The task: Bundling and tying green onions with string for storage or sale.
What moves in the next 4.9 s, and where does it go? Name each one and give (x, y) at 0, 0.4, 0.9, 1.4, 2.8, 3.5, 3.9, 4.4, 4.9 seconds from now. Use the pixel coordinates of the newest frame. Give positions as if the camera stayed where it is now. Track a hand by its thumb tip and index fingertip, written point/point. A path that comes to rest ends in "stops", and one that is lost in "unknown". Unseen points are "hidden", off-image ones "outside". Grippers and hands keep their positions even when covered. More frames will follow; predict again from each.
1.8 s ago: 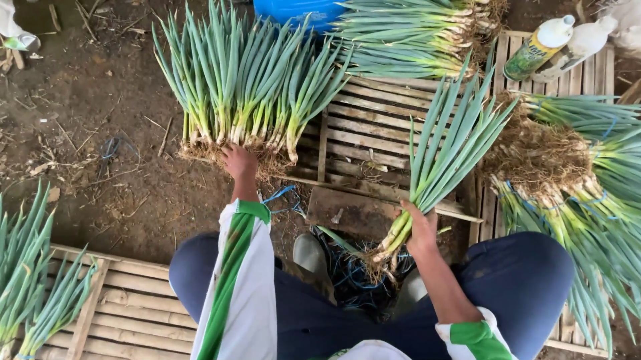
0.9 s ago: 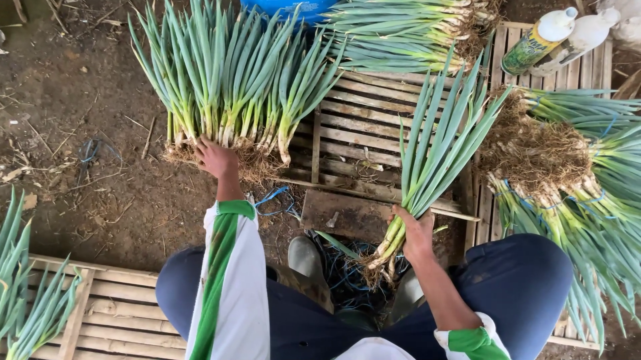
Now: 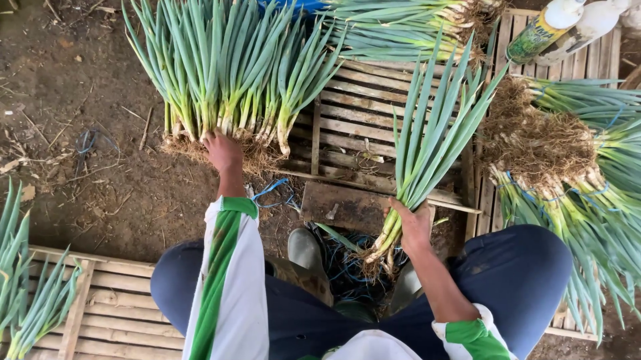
bunch of green onions: (419, 172) (418, 173) (415, 173) (418, 171) (430, 177) (446, 179) (414, 175) (444, 179) (430, 174)
small green onion clump with roots: hidden hidden hidden hidden (345, 72) (414, 149) (351, 124) (285, 114) (295, 117)
left hand: (224, 138)/(221, 130) (222, 139)/(216, 132) (245, 127)/(238, 123) (245, 135)/(235, 130) (317, 117)/(316, 109) (391, 212)/(390, 189) (354, 189)/(348, 175) (296, 155)/(294, 143) (282, 153)/(280, 138)
right hand: (400, 202)/(414, 196) (401, 204)/(418, 197) (396, 201)/(412, 194) (397, 199)/(413, 193) (397, 209)/(429, 205) (409, 214)/(405, 214) (390, 222)/(398, 211) (403, 214)/(415, 200) (395, 219)/(409, 198)

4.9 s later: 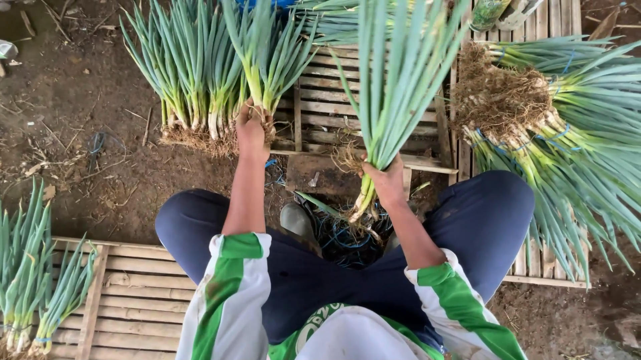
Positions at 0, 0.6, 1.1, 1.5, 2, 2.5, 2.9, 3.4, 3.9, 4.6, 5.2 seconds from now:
bunch of green onions: (389, 118) (269, 87) (416, 93) (403, 102) (404, 102) (404, 108) (387, 110) (415, 101) (422, 101) (408, 111) (419, 111)
small green onion clump with roots: (262, 78) (156, 70) (364, 98) hidden hidden hidden hidden hidden hidden hidden hidden
left hand: (254, 110)/(253, 100) (187, 109)/(174, 92) (356, 160)/(353, 146) (371, 170)/(369, 153) (367, 169)/(369, 153) (385, 187)/(363, 155) (376, 191)/(365, 156) (334, 138)/(329, 126) (265, 101)/(251, 105) (269, 103)/(266, 104) (378, 171)/(377, 155)
right hand: (362, 163)/(374, 144) (284, 130)/(290, 112) (384, 128)/(400, 118) (386, 131)/(408, 120) (409, 122)/(402, 126) (378, 136)/(392, 132) (362, 140)/(370, 127) (385, 147)/(392, 145) (384, 146)/(395, 140) (380, 149)/(390, 145) (389, 136)/(402, 140)

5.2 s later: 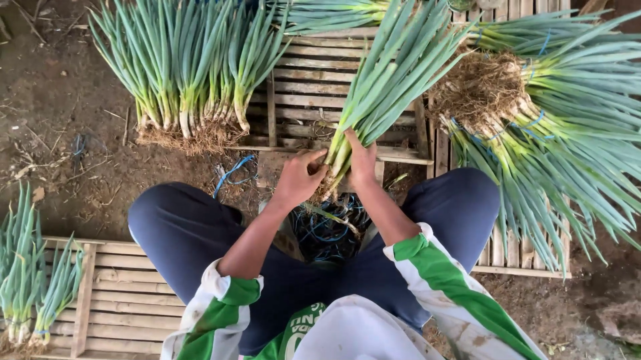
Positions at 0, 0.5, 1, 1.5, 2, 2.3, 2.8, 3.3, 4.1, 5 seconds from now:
bunch of green onions: (373, 105) (380, 103) (369, 110) (362, 115) (328, 114) (256, 88) (216, 97) (197, 86) (203, 81) (317, 89)
piece of blue string: hidden hidden hidden hidden hidden hidden hidden hidden (280, 171) (290, 135)
left hand: (327, 169)/(328, 152) (333, 166)/(334, 152) (350, 187)/(333, 157) (348, 187)/(333, 174) (342, 171)/(330, 174) (279, 123)/(275, 107) (243, 111)/(242, 101) (228, 108)/(226, 96) (235, 112)/(223, 98) (306, 157)/(308, 152)
right hand: (347, 130)/(366, 133) (345, 138)/(362, 133) (324, 151)/(344, 132) (325, 153)/(350, 125) (321, 144)/(328, 123) (311, 168)/(311, 176) (321, 226)/(310, 224) (312, 229)/(308, 226) (289, 191)/(293, 192) (324, 153)/(330, 154)

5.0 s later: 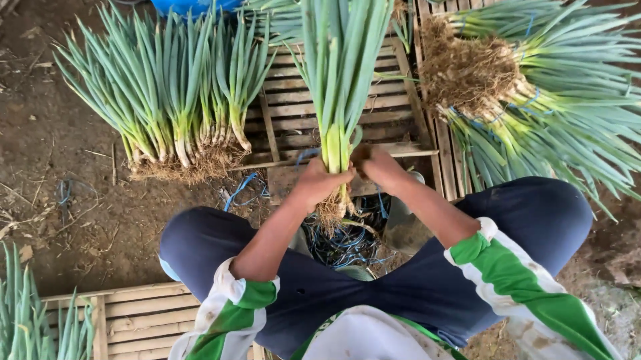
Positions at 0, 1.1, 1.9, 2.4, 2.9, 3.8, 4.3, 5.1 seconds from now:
bunch of green onions: (338, 105) (353, 135) (381, 123) (347, 138) (337, 126) (364, 126) (362, 124) (347, 113)
piece of blue string: (309, 153) hidden hidden hidden hidden (306, 156) (317, 144) (307, 130)
left hand: (337, 175)/(335, 169) (378, 192)/(378, 183) (379, 203)/(364, 182) (371, 186)/(361, 183) (371, 174)/(361, 170) (368, 182)/(352, 161) (363, 181)/(350, 157) (361, 169)/(346, 158)
right hand: (348, 167)/(350, 166) (348, 141)/(373, 149) (346, 151)/(365, 150) (361, 125)/(368, 142) (352, 176)/(352, 166) (354, 163)/(351, 159) (352, 158)/(348, 158) (357, 169)/(353, 162)

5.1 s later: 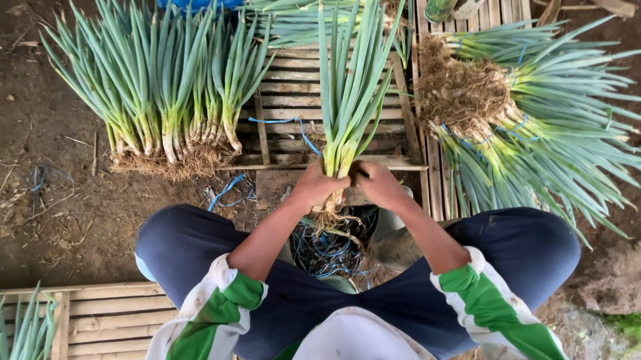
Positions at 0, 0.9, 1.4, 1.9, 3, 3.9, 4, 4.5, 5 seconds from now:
bunch of green onions: (347, 122) (309, 142) (307, 159) (329, 149) (328, 162) (329, 166) (331, 162) (329, 161) (330, 156)
piece of blue string: (304, 135) (258, 176) (259, 204) (297, 168) (309, 194) (328, 197) (329, 199) (328, 210) (327, 202)
left hand: (357, 179)/(342, 167) (336, 212)/(321, 191) (330, 229)/(311, 200) (347, 195)/(332, 175) (336, 204)/(311, 185) (338, 210)/(311, 184) (337, 212)/(311, 184) (338, 225)/(313, 192) (321, 208)/(315, 196)
right hand: (352, 179)/(348, 171) (331, 207)/(326, 198) (342, 233)/(333, 214) (347, 197)/(343, 191) (334, 203)/(334, 198) (327, 205)/(335, 209) (331, 202)/(335, 207) (322, 199)/(343, 210) (326, 203)/(341, 214)

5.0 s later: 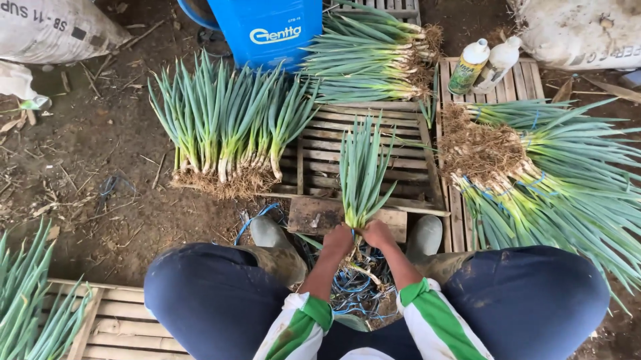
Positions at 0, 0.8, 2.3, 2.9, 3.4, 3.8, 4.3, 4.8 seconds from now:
bunch of green onions: (361, 190) (361, 193) (345, 189) (344, 190) (341, 188) (338, 185) (333, 188) (332, 189)
piece of blue string: (354, 232) (358, 226) (354, 225) (358, 226) (361, 227) (355, 226) (358, 214) (362, 226)
left hand: (347, 237)/(343, 226) (353, 226)/(355, 225) (349, 231)/(356, 230) (336, 235)/(351, 224) (339, 236)/(357, 219) (337, 234)/(354, 218) (341, 231)/(350, 216) (348, 229)/(346, 232)
right hand: (353, 232)/(366, 244) (365, 226)/(369, 236) (353, 238)/(355, 228) (348, 235)/(353, 230) (352, 230)/(356, 227) (352, 229)/(352, 226) (347, 227)/(355, 220) (348, 229)/(347, 225)

